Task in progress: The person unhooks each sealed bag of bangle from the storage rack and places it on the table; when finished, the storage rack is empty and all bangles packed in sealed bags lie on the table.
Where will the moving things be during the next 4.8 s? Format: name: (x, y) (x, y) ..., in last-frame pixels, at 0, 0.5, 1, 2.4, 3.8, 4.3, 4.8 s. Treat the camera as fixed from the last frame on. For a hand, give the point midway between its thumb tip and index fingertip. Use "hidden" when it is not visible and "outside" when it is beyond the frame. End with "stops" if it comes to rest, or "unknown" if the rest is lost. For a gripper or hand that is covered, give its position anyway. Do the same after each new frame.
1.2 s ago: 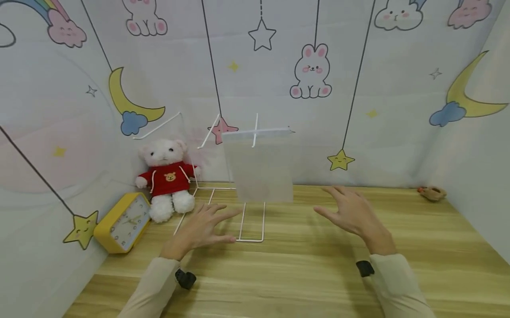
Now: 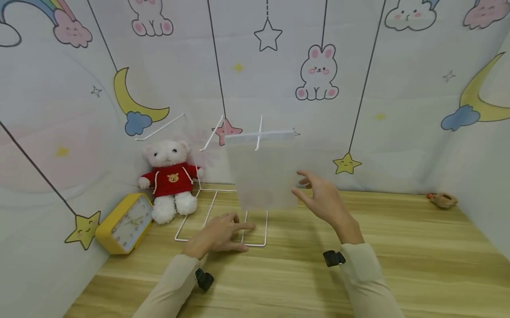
sealed bag with white bangle: (263, 171) (265, 171) (263, 173) (286, 169) (296, 171) (312, 158) (331, 151)
right hand: (289, 180) (287, 184) (284, 192) (306, 174) (324, 168) (346, 159) (366, 154)

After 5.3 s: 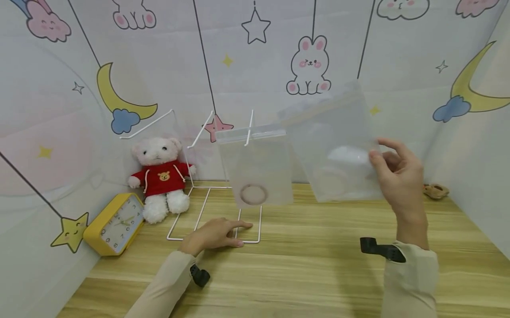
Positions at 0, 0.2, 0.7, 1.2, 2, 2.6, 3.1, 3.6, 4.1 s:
sealed bag with white bangle: (333, 146) (336, 146) (334, 165) (320, 182) (312, 196) (305, 204) (298, 212) (291, 214) (289, 213)
right hand: (366, 147) (369, 147) (351, 156) (328, 167) (320, 176) (313, 188) (307, 203) (304, 209) (302, 209)

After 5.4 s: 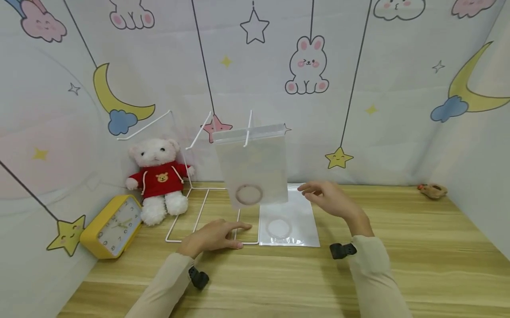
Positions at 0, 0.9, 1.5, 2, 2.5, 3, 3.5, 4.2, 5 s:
sealed bag with brown bangle: (252, 166) (252, 166) (257, 170) (264, 170) (265, 169) (273, 165) (282, 167) (286, 170) (300, 157)
right hand: (296, 193) (276, 181) (277, 181) (280, 178) (285, 175) (294, 169) (303, 166) (308, 167) (334, 158)

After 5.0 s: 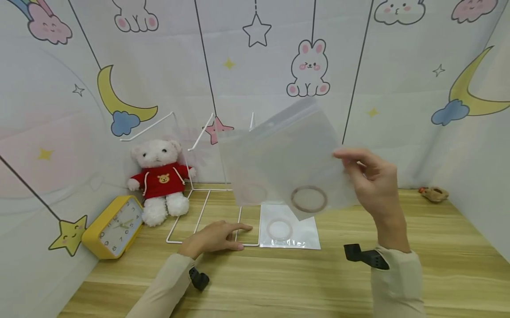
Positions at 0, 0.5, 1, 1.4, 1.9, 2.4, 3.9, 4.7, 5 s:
sealed bag with brown bangle: (301, 159) (328, 148) (336, 154) (338, 159) (337, 171) (334, 179) (342, 201) (344, 212) (346, 214)
right hand: (335, 160) (366, 150) (370, 150) (364, 153) (356, 158) (351, 167) (353, 186) (356, 199) (358, 204)

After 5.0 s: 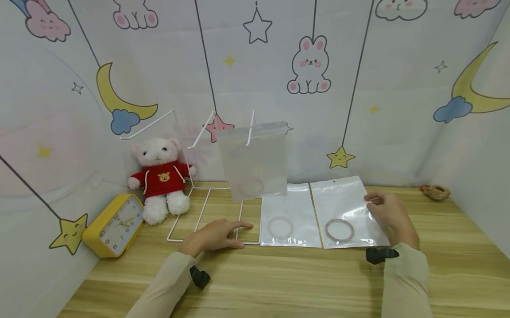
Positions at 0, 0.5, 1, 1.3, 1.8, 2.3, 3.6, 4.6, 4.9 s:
sealed bag with pink bangle: (253, 162) (253, 162) (253, 162) (253, 162) (253, 162) (253, 162) (275, 162) (293, 162) (293, 163)
right hand: (360, 202) (359, 199) (337, 185) (317, 182) (289, 185) (280, 189) (295, 176) (317, 164) (318, 165)

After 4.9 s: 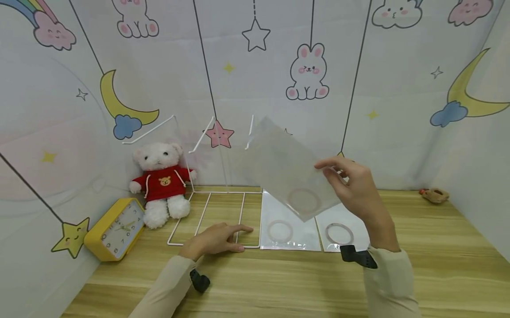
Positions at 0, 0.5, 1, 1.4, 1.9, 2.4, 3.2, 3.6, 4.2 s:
sealed bag with pink bangle: (290, 168) (290, 171) (292, 166) (313, 157) (359, 159) (378, 161) (390, 184) (393, 195) (403, 210)
right hand: (315, 169) (318, 171) (327, 170) (352, 163) (393, 165) (408, 166) (413, 180) (413, 187) (421, 199)

